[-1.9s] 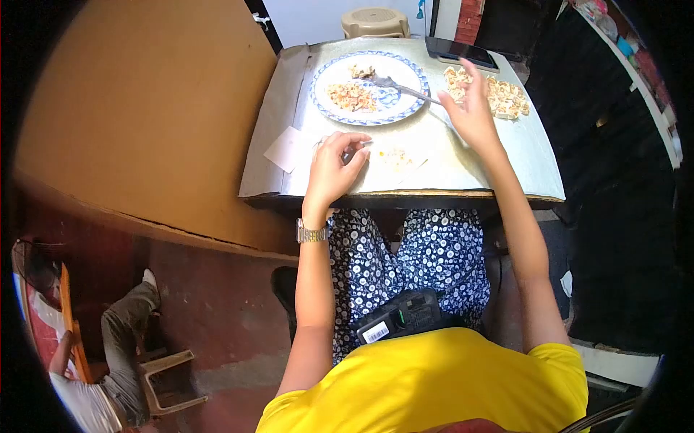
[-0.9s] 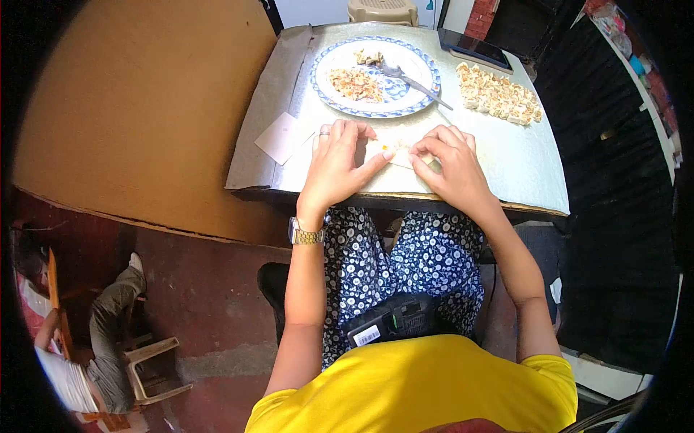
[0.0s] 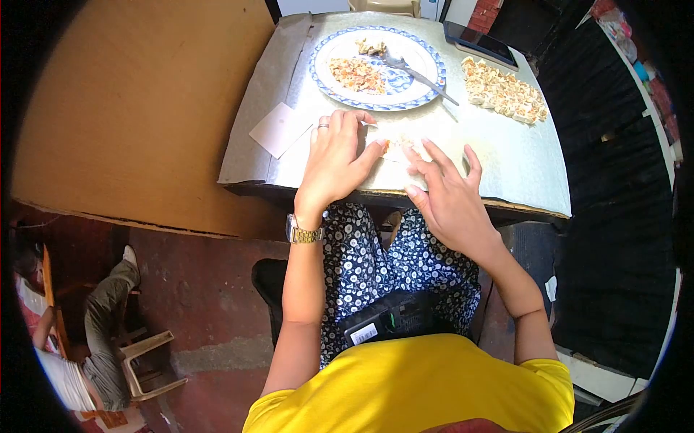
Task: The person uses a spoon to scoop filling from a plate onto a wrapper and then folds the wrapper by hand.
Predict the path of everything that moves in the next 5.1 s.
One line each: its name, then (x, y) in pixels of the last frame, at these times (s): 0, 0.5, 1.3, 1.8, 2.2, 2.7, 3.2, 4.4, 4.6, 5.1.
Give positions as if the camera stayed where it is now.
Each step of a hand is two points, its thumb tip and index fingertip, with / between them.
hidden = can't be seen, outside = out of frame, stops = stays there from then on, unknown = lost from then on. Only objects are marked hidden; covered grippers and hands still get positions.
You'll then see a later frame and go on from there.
left hand: (380, 146)/(366, 120) (375, 141)/(365, 120) (375, 144)/(365, 119) (386, 160)/(370, 121) (387, 161)/(374, 122) (389, 158)/(394, 133) (387, 157)/(392, 131) (386, 153)/(383, 125) (386, 154)/(383, 123) (383, 152)/(378, 121)
right hand: (408, 192)/(412, 157) (398, 199)/(403, 165) (403, 195)/(406, 164) (421, 133)/(420, 117) (414, 133)/(411, 123) (422, 152)/(413, 141) (431, 167)/(414, 136) (414, 170)/(406, 132) (407, 171)/(404, 131) (416, 172)/(407, 133)

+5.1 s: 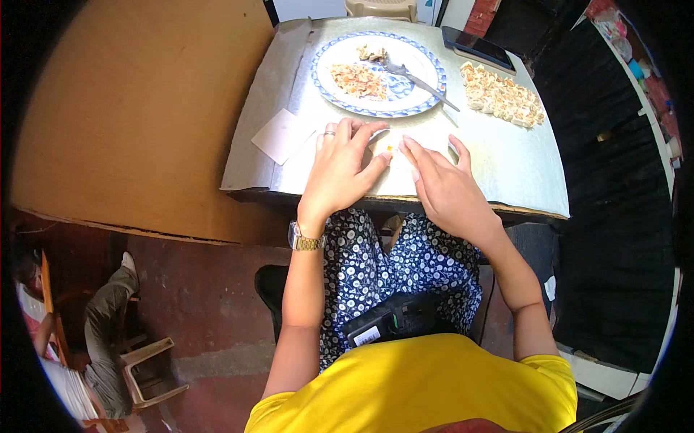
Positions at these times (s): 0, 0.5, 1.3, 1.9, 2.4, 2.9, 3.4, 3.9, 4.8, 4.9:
thin pale wrapper with filling: (397, 152) (391, 151) (403, 157) (411, 167) (412, 167) (410, 165) (404, 161) (408, 159) (401, 162) (397, 161)
left hand: (386, 158)/(380, 127) (386, 156)/(379, 125) (384, 163)/(376, 122) (391, 193)/(401, 153) (402, 190)/(403, 145) (400, 178)/(401, 141) (396, 174)/(395, 140) (397, 188)/(404, 158) (375, 196)/(374, 164) (364, 199)/(359, 167)
right hand: (419, 177)/(410, 139) (405, 171)/(396, 135) (420, 152)/(423, 141) (439, 186)/(430, 178) (431, 185)/(430, 175) (422, 177)/(426, 169) (415, 167)/(421, 160) (421, 158)/(420, 131) (410, 207)/(412, 171) (409, 212)/(411, 175)

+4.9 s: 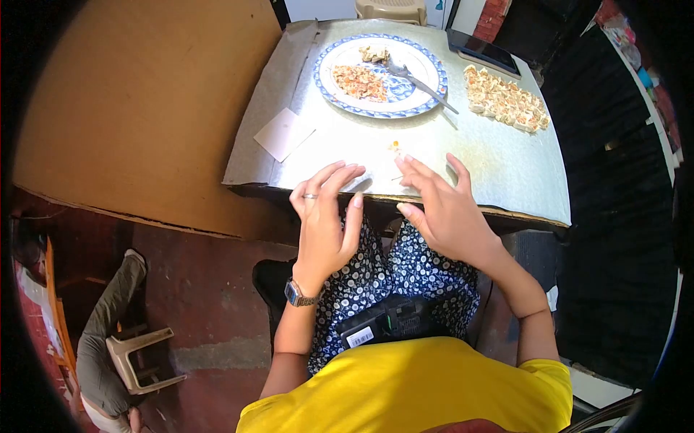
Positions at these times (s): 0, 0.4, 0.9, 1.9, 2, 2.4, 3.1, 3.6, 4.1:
thin pale wrapper with filling: (393, 161) (393, 162) (392, 161) (392, 159) (396, 160) (409, 169) (407, 169) (407, 167) (404, 177)
left hand: (357, 197)/(352, 165) (346, 216)/(334, 184) (347, 225)/(337, 191) (382, 205)/(376, 167) (381, 202)/(374, 162) (383, 186)/(379, 146) (377, 202)/(364, 159) (381, 197)/(373, 158) (403, 195)/(398, 187)
right hand: (402, 213)/(406, 176) (405, 199)/(410, 163) (397, 201)/(401, 166) (410, 151)/(385, 138) (415, 149)/(394, 135) (445, 167)/(437, 146) (448, 177)/(438, 169) (444, 178)/(435, 170) (423, 193)/(423, 180)

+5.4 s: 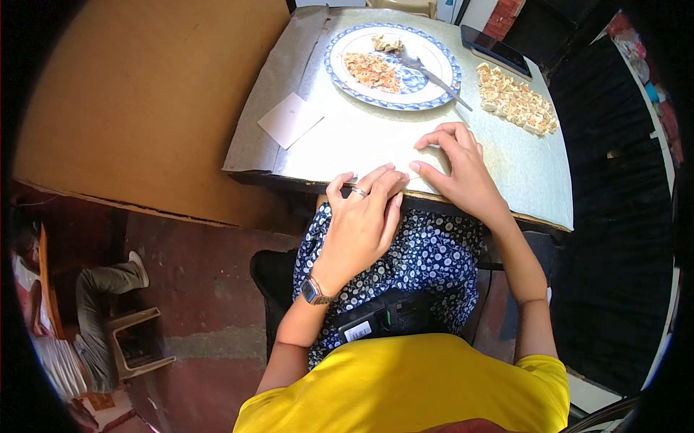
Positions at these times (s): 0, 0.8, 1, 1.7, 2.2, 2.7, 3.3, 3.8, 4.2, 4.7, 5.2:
thin pale wrapper with filling: (403, 162) (405, 162) (407, 163) (394, 167) (391, 165) (392, 165) (389, 167) (395, 164) (404, 161) (411, 162) (412, 158)
left hand: (397, 203)/(401, 174) (395, 203)/(404, 171) (401, 207)/(409, 175) (367, 207)/(357, 172) (364, 213)/(353, 176) (352, 214)/(342, 181) (348, 217)/(332, 184) (334, 214)/(315, 182) (340, 183)/(338, 166) (410, 158)/(389, 138) (412, 162)/(401, 132)
right hand: (417, 168)/(422, 147) (449, 168)/(441, 150) (426, 208)/(422, 175) (401, 219)/(412, 183) (406, 210)/(411, 171) (403, 202)/(410, 155) (388, 198)/(402, 145) (407, 194)/(413, 151) (514, 163)/(512, 149) (456, 181)/(455, 158) (417, 155)/(413, 138)

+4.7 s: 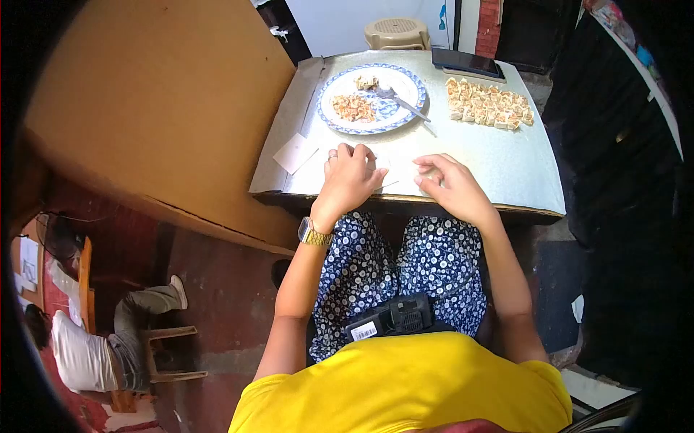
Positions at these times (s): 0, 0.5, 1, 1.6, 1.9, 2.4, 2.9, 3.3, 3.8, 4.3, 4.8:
left hand: (384, 171)/(366, 158) (384, 173)/(371, 151) (371, 158)/(363, 138) (374, 154)/(371, 152) (374, 157)/(373, 154) (378, 161)/(373, 153) (375, 161)/(367, 165) (376, 159)/(371, 155) stops
right hand: (419, 180)/(419, 163) (389, 167)/(387, 155) (382, 161)/(384, 153) (387, 153)/(390, 150) (386, 157)/(390, 153) (387, 157)/(389, 149) (395, 155)/(395, 149) (390, 158)/(392, 148) stops

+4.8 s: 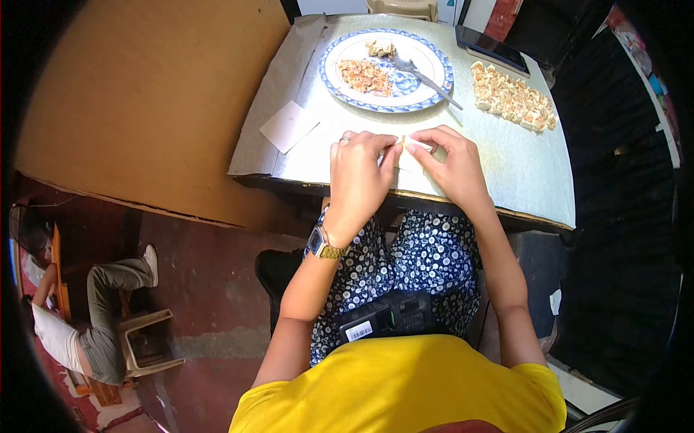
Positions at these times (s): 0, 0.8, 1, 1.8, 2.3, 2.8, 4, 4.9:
left hand: (397, 148)/(390, 141) (397, 150)/(386, 138) (403, 153)/(391, 143) (407, 150)/(399, 144) (406, 150)/(399, 139) (404, 150)/(400, 141) (411, 151)/(410, 145) (408, 154)/(404, 145)
right hand: (412, 149)/(414, 138) (417, 141)/(418, 133) (416, 144)/(418, 135) (422, 147)/(422, 136) (426, 148)/(423, 138) (420, 147)/(419, 137) (423, 150)/(421, 140) (422, 155)/(422, 146)

